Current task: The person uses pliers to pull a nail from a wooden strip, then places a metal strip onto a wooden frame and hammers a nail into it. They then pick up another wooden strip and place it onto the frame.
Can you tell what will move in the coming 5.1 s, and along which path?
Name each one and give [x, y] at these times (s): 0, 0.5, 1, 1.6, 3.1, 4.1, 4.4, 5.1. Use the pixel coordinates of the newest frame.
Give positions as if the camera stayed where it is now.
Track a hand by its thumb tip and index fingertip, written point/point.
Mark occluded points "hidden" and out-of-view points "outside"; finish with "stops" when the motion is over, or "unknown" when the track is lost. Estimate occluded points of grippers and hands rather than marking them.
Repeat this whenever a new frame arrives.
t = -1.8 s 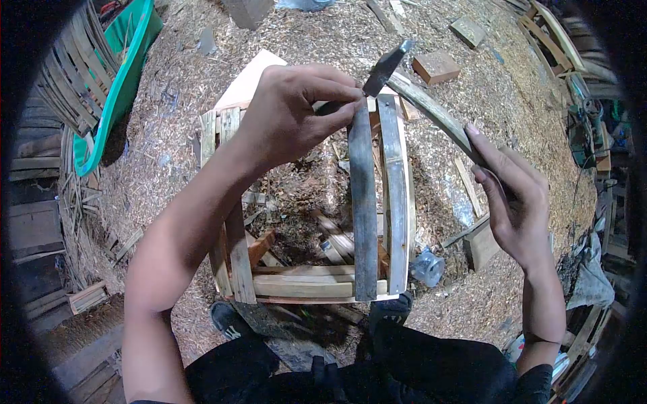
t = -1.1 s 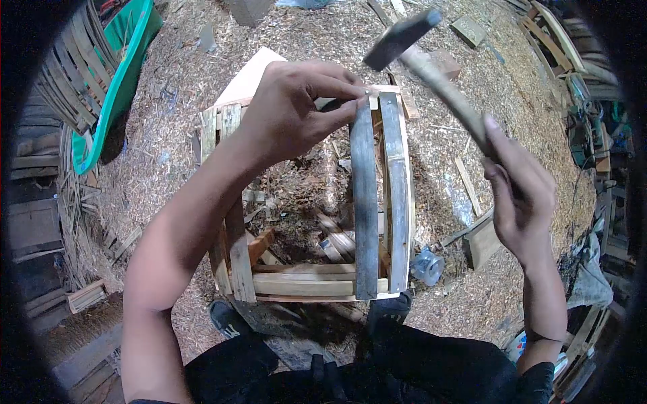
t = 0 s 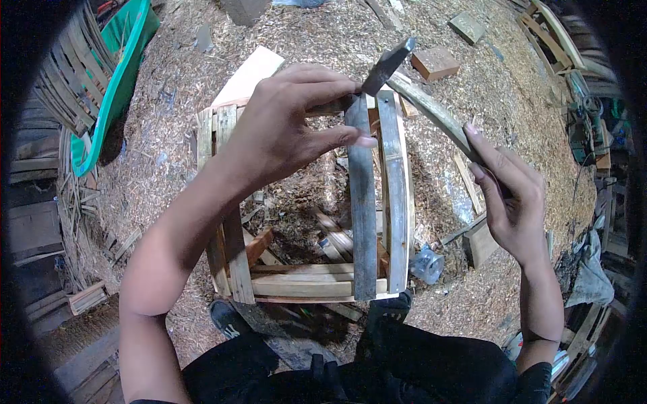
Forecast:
wooden-handled hammer: [432, 108] [431, 106] [439, 103] [439, 104] [434, 105] [429, 110] [432, 107] [474, 96]
left hand: [357, 138]/[357, 89] [342, 158]/[361, 85] [345, 160]/[362, 88] [362, 193]/[357, 88] unknown
right hand: [478, 169]/[467, 125] [480, 167]/[467, 127] [479, 163]/[470, 121] [478, 164]/[469, 123] [474, 165]/[465, 126] [477, 167]/[466, 125] [477, 167]/[466, 125] [482, 162]/[484, 122]

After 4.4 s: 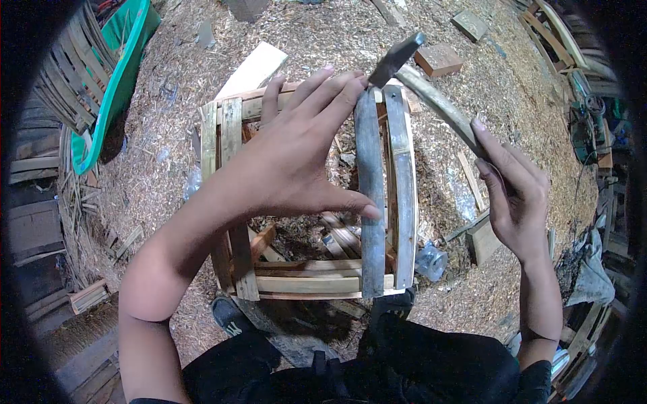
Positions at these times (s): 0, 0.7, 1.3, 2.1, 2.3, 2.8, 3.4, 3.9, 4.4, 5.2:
wooden-handled hammer: [439, 103] [481, 93] [443, 104] [491, 99] [434, 113] [491, 103] [507, 100] [518, 91] [452, 110] [442, 116]
right hand: [484, 163]/[473, 121] [488, 159]/[491, 118] [480, 168]/[474, 126] [488, 163]/[495, 123] [478, 175]/[468, 136] [495, 170]/[497, 130] [499, 172]/[505, 129] [499, 166]/[501, 124] [479, 178]/[474, 131] [477, 183]/[472, 136]

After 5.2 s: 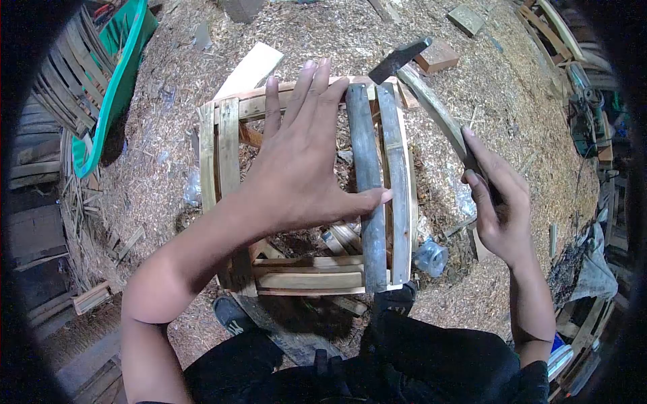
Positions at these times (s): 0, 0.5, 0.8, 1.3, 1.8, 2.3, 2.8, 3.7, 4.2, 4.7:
wooden-handled hammer: [435, 108] [429, 111] [430, 106] [425, 102] [461, 94] [441, 101] [473, 95] [466, 96] [430, 100] [420, 115]
right hand: [473, 175]/[465, 128] [471, 178]/[462, 130] [474, 176]/[464, 127] [480, 169]/[466, 122] [491, 166]/[484, 117] [485, 178]/[459, 135] [494, 173]/[494, 122] [485, 169]/[476, 122] [478, 174]/[463, 123] [496, 172]/[492, 123]

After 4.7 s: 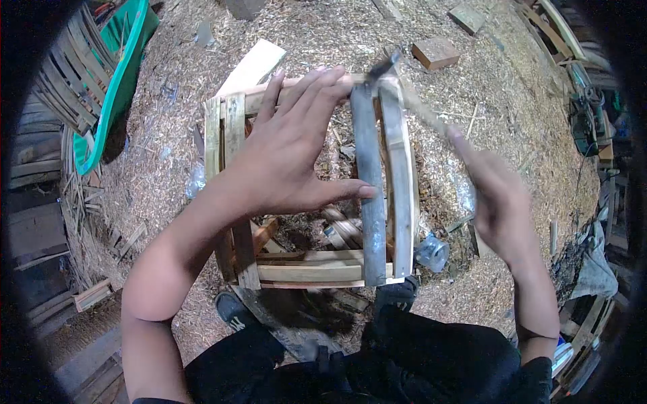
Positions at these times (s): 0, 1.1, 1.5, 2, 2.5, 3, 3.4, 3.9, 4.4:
wooden-handled hammer: [423, 110] [496, 92] [434, 107] [448, 106] [462, 102] [466, 109] [464, 109] [446, 153] [422, 193]
blue-gray slat: [370, 182] [370, 182] [371, 183] [374, 181] [372, 181] [364, 182] [365, 183] [365, 189] [365, 202]
left hand: [354, 186]/[352, 81] [356, 188]/[342, 73] [370, 194]/[341, 71] [371, 181]/[346, 73] [373, 176]/[341, 74] [370, 188]/[348, 74] [363, 206]/[348, 75] [360, 205]/[338, 87] [259, 224]/[243, 163]
right hand: [497, 166]/[493, 117] [482, 171]/[475, 123] [480, 175]/[463, 129] [481, 172]/[472, 128] [487, 171]/[481, 128] [487, 173]/[485, 132] [484, 171]/[483, 130] [450, 191]/[454, 151] [420, 191]/[423, 176]

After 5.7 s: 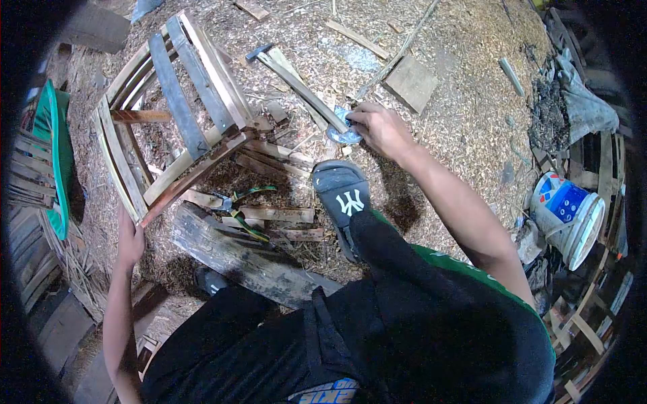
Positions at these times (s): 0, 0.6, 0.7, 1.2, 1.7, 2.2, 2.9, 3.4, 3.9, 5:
small steel nail: hidden [361, 115] [361, 114] [360, 114] [360, 113] [253, 87] [209, 134] [209, 135] [209, 142] [204, 141]
left hand: [136, 219]/[128, 197] [140, 223]/[130, 202] [140, 223]/[129, 203] [134, 240]/[121, 216] [111, 203]/[97, 176] [176, 201]/[176, 153] [175, 195]/[183, 155] [174, 195]/[183, 157] [175, 190]/[184, 156] [191, 166]/[184, 132]
right hand: [360, 129]/[350, 119] [360, 118]/[361, 119] [360, 117]/[361, 118] [360, 125]/[361, 123] [360, 116]/[366, 115] [250, 97]/[246, 83] [206, 134]/[200, 128] [206, 135]/[199, 130] [208, 145]/[198, 140] [310, 76]/[305, 69]

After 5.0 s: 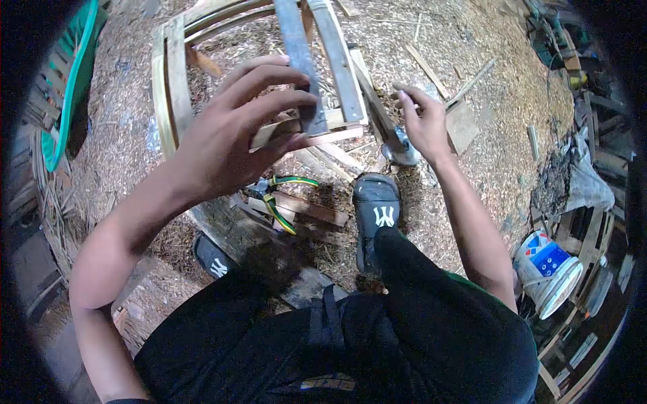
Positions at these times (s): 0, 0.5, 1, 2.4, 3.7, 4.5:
wooden-handled hammer: [376, 107] [369, 91] [392, 74] [414, 128] [405, 132] [396, 135]
left hand: [292, 137]/[313, 99] [292, 138]/[317, 115] [305, 128]/[321, 105] [300, 127]/[313, 120] [303, 123]/[315, 113] [320, 131]/[312, 116]
right hand: [401, 95]/[396, 86] [379, 110]/[381, 98] [404, 105]/[406, 97] [460, 196]/[448, 155] [451, 192]/[444, 152] [449, 196]/[440, 156]

